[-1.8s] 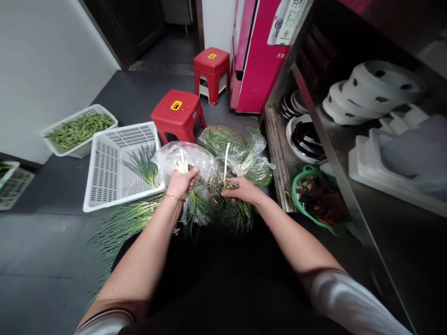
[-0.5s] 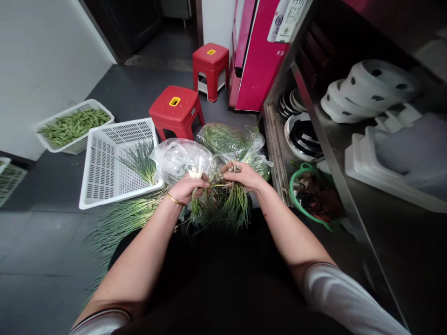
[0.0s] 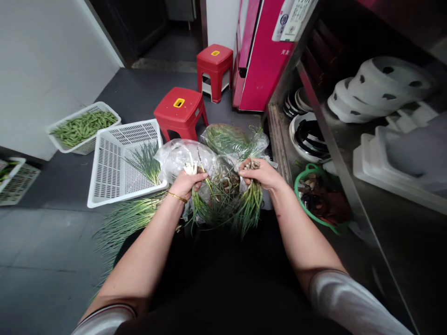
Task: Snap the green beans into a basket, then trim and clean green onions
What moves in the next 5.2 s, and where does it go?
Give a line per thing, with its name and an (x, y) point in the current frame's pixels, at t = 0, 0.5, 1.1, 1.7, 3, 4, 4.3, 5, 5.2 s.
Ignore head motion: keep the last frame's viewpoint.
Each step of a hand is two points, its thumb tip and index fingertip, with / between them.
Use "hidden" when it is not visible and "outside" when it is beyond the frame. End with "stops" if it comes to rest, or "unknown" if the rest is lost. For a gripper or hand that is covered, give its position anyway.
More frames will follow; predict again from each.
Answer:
bunch of peeled green onions with white ends: (195, 190) (211, 193) (199, 191) (202, 195) (216, 197) (212, 194) (209, 193) (204, 190) (204, 192)
bunch of unpeeled green onions with brown roots: (252, 192) (237, 189) (241, 195) (234, 194) (236, 189) (230, 189) (242, 191) (233, 194) (238, 190)
left hand: (211, 175)/(203, 175) (230, 190)/(221, 187) (217, 177)/(212, 176) (222, 188)/(218, 187) (233, 202)/(230, 200) (231, 188)/(223, 185) unknown
right hand: (238, 173)/(241, 170) (224, 166)/(229, 169) (222, 181)/(225, 180) (217, 181)/(220, 179) (219, 172)/(220, 171) (219, 173)/(220, 165) (227, 179)/(230, 174) (219, 175)/(223, 179) (228, 167)/(231, 171)

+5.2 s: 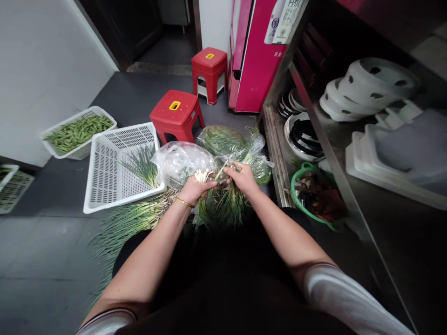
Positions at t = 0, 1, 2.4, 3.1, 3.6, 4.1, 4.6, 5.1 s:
bunch of unpeeled green onions with brown roots: (235, 191) (251, 179) (246, 183) (227, 197) (239, 187) (241, 189) (234, 195) (252, 182)
left hand: (220, 184)/(217, 178) (216, 185)/(213, 187) (220, 185)/(214, 189) (222, 187)/(219, 185) (215, 180)/(215, 182) (216, 183)/(212, 184) (219, 189)/(215, 171) (211, 185)/(209, 181)
right hand: (224, 169)/(228, 173) (252, 148)/(254, 155) (239, 156)/(241, 160) (214, 180)/(223, 182) (234, 156)/(240, 161) (224, 169)/(228, 170) (215, 180)/(223, 183) (253, 150)/(254, 156)

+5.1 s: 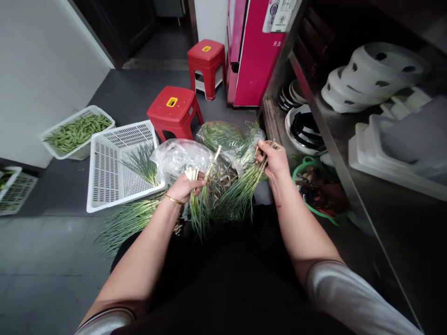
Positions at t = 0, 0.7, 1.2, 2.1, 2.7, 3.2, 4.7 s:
bunch of unpeeled green onions with brown roots: (251, 178) (223, 195) (231, 193) (261, 170) (256, 174) (228, 191) (225, 195)
left hand: (210, 182)/(208, 178) (212, 178)/(205, 176) (215, 180)/(210, 180) (213, 189)/(209, 185) (201, 188)/(200, 186) (219, 189)/(215, 189) (204, 169)/(200, 174)
right hand: (252, 145)/(253, 152) (207, 187)/(217, 187) (214, 184)/(218, 184) (240, 163)/(241, 163) (242, 169)/(244, 167) (213, 174)/(213, 173) (206, 181)/(212, 181)

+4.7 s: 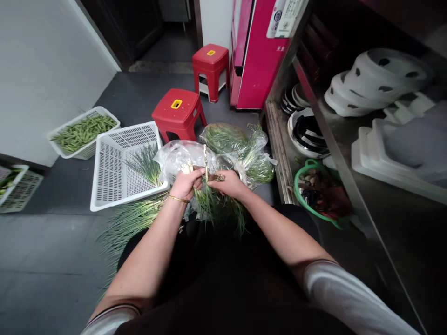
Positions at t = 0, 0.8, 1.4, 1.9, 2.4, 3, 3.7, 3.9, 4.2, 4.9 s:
bunch of peeled green onions with white ends: (198, 191) (193, 196) (202, 196) (211, 199) (194, 194) (195, 196) (191, 197) (194, 196) (198, 196) (193, 198)
bunch of unpeeled green onions with brown roots: (228, 195) (255, 184) (229, 191) (229, 186) (246, 183) (234, 191) (258, 184) (244, 182) (228, 195) (260, 184)
left hand: (208, 170)/(204, 174) (205, 186)/(200, 184) (218, 188)/(215, 184) (223, 191)/(219, 187) (209, 177)/(206, 179) (211, 185)/(211, 183) (205, 185)/(201, 184) (208, 184)/(204, 183) (212, 185)/(209, 184) (206, 187)/(203, 185)
right hand: (209, 181)/(215, 181) (271, 152)/(271, 154) (216, 172)/(219, 174) (224, 154)/(227, 158) (227, 159)/(229, 162) (219, 177)/(221, 180) (270, 147)/(269, 154) (230, 165)/(232, 161) (208, 185)/(216, 185) (257, 155)/(262, 157)

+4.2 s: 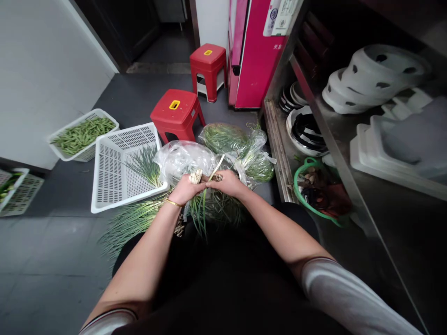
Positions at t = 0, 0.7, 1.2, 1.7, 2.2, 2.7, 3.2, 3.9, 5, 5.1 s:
bunch of peeled green onions with white ends: (197, 196) (192, 198) (198, 201) (204, 198) (213, 199) (217, 196) (208, 194) (201, 195) stops
bunch of unpeeled green onions with brown roots: (226, 195) (258, 183) (235, 187) (228, 185) (234, 184) (228, 180) (227, 182) (230, 184) (232, 182) (228, 184)
left hand: (211, 185)/(208, 184) (205, 187)/(202, 185) (214, 192)/(210, 189) (219, 189)/(213, 187) (229, 191)/(229, 185) (233, 194)/(228, 190) (224, 183)/(219, 174) (218, 184)/(215, 182) stops
right hand: (206, 185)/(215, 185) (255, 154)/(260, 156) (219, 172)/(221, 173) (222, 155)/(225, 158) (230, 150)/(230, 154) (219, 163)/(220, 152) (218, 163)/(219, 161) (214, 172)/(223, 173) (217, 169)/(225, 172) (215, 172)/(222, 176)

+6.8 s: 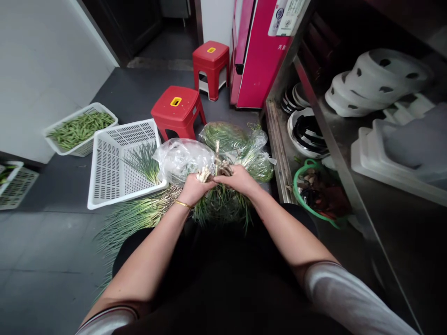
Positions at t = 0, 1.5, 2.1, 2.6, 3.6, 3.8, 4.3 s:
bunch of peeled green onions with white ends: (201, 190) (189, 191) (216, 192) (223, 196) (193, 194) (189, 192) (181, 191)
bunch of unpeeled green onions with brown roots: (228, 184) (239, 183) (234, 179) (239, 173) (224, 196) (232, 197) (288, 193)
left hand: (219, 184)/(212, 183) (200, 173)/(199, 177) (230, 187)/(224, 191) (234, 192)/(226, 195) (209, 183)/(205, 183) (206, 183)/(200, 183) (195, 180)/(192, 177)
right hand: (217, 175)/(222, 176) (222, 168)/(221, 168) (230, 152)/(230, 160) (231, 149)/(227, 156) (209, 184)/(217, 187) (218, 187)/(224, 189) (275, 183)/(277, 185)

